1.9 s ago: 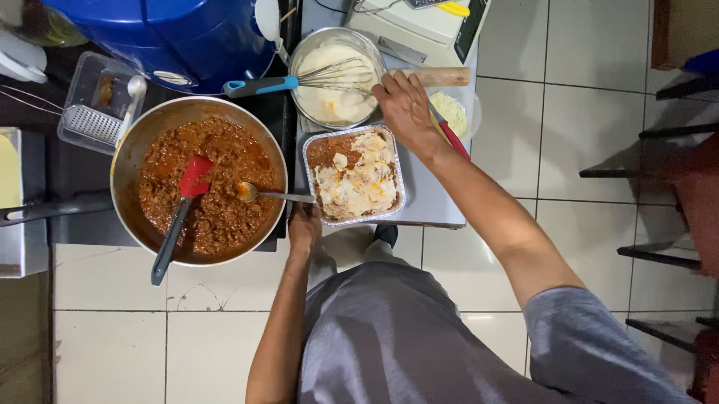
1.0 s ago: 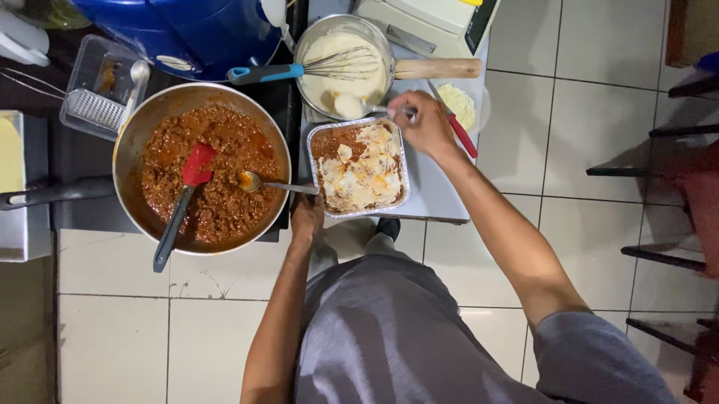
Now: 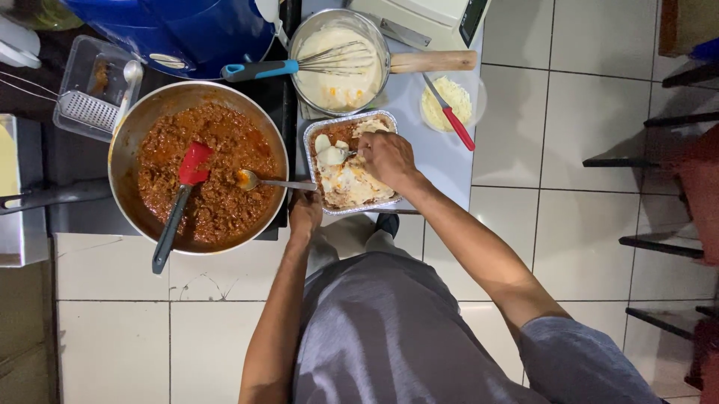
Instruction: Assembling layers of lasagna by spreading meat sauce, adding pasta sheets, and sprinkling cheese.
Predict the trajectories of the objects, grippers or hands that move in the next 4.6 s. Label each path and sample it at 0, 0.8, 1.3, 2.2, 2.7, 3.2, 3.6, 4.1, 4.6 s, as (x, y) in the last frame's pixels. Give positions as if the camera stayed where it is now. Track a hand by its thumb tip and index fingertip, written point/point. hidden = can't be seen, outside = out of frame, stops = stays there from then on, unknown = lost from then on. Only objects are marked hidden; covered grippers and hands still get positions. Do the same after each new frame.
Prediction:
metal spoon coated in white sauce: (343, 156) (364, 132) (362, 148) (370, 149) (335, 168) (336, 152) (330, 145) (335, 140) (347, 143)
right hand: (367, 153)/(364, 151) (386, 139)/(385, 136) (388, 150)/(383, 147) (394, 159)/(393, 152) (362, 170)/(354, 165) (363, 154)/(357, 153) (356, 149)/(352, 145) (359, 150)/(353, 140) (375, 158)/(364, 146)

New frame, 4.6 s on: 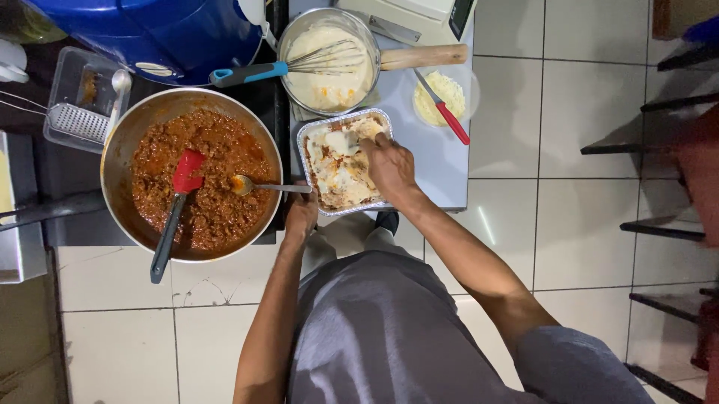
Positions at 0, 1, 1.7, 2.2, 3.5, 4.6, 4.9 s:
metal spoon coated in white sauce: (349, 141) (357, 139) (364, 132) (335, 146) (359, 151) (337, 138) (343, 161)
right hand: (377, 156)/(366, 144) (386, 146)/(375, 138) (389, 144)/(385, 138) (362, 161)/(353, 152) (384, 163)/(378, 155) (364, 149)/(356, 136) (370, 166)/(362, 160)

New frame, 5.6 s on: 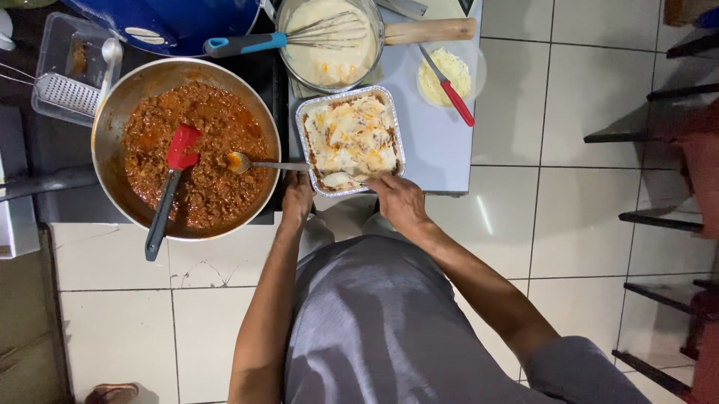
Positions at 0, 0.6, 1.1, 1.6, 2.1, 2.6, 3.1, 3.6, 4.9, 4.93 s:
metal spoon coated in white sauce: (353, 181) (351, 176) (378, 170) (392, 152) (357, 126) (384, 132) (372, 139) (364, 141) (372, 84) (371, 89)
left hand: (304, 170)/(299, 163) (304, 170)/(302, 162) (303, 171)/(302, 162) (299, 173)/(295, 164) (305, 174)/(297, 163) (307, 175)/(297, 167) (309, 174)/(296, 167) (315, 178)/(311, 173) (322, 180)/(315, 173) (322, 179)/(316, 173)
right hand: (383, 191)/(369, 180) (382, 179)/(370, 173) (410, 174)/(397, 167) (420, 157)/(412, 152) (393, 138)/(379, 125) (410, 149)/(410, 144) (398, 143)/(398, 141) (387, 149)/(388, 150) (402, 90)/(400, 89) (402, 98)/(399, 96)

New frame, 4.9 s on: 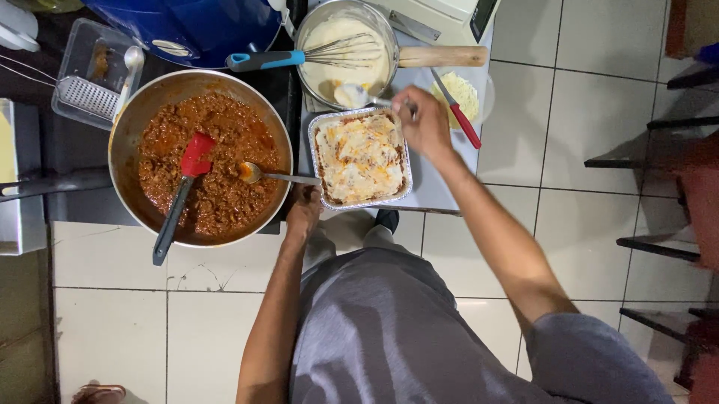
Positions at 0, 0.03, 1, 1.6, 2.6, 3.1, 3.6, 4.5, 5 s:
metal spoon coated in white sauce: (370, 100) (369, 105) (364, 132) (397, 173) (404, 47) stops
red-handled knife: (458, 113) (458, 113) (458, 113) (458, 113) (458, 113) (458, 113) (464, 105) outside (494, 9)
clear plastic tub of grated cheese: (462, 99) (462, 99) (462, 99) (462, 99) (462, 99) (462, 99) (462, 99) (462, 99) (499, 66)
right hand: (399, 107)/(397, 107) (398, 115)/(395, 113) (392, 141)/(391, 138) (423, 177)/(422, 174) (422, 81)/(421, 65) (410, 186)/(410, 181) (462, 130)/(469, 125) (465, 20)/(472, 11) (452, 137)/(448, 126)

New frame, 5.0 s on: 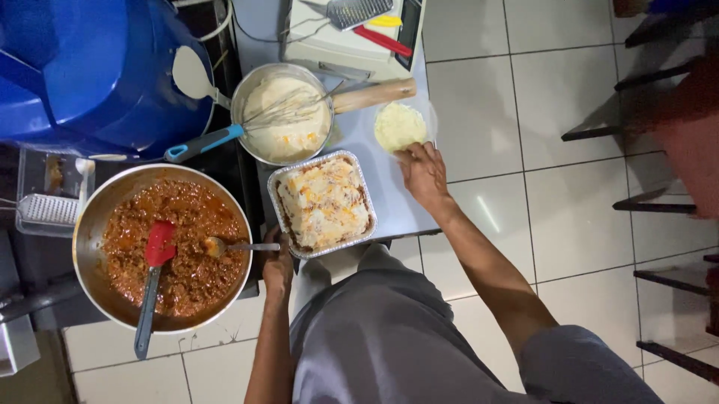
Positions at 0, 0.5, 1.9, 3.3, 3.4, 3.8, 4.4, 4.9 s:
clear plastic tub of grated cheese: (404, 126) (393, 172) (373, 219) stops
handful of grated cheese: hidden hidden (391, 147) (308, 187) (305, 185) (326, 172) (325, 187) (326, 213)
right hand: (402, 164)/(396, 154) (393, 188)/(378, 160) (387, 155)/(386, 144) (302, 199)/(303, 178) (303, 196)/(299, 177) (328, 176)/(324, 165) (322, 196)/(317, 189) (324, 225)/(320, 218)

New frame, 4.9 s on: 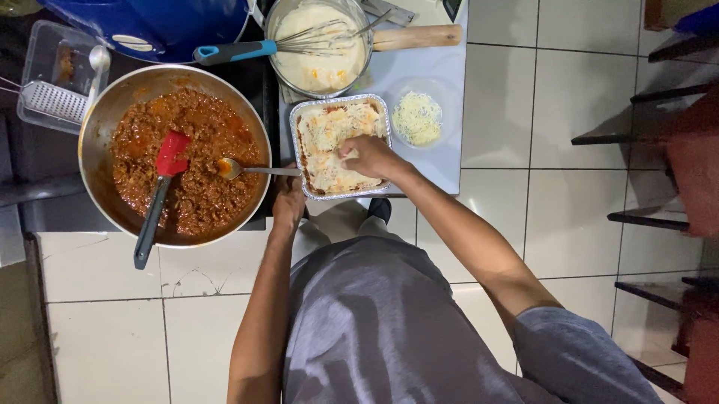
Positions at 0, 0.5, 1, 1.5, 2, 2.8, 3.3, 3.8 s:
handful of grated cheese: (349, 155) (322, 138) (357, 151) (355, 163) hidden hidden hidden hidden
left hand: (299, 174)/(297, 166) (301, 179)/(296, 169) (299, 171)/(297, 165) (297, 173)/(295, 166) (299, 176)/(298, 170) (304, 175)/(300, 169) (309, 178)/(307, 172) (307, 189)/(309, 176)
right hand: (346, 166)/(342, 160) (321, 148)/(313, 140) (348, 161)/(347, 156) (360, 173)/(352, 172) (350, 112)/(343, 109) (342, 146)/(338, 145) (334, 135)/(320, 130) (360, 162)/(331, 157)

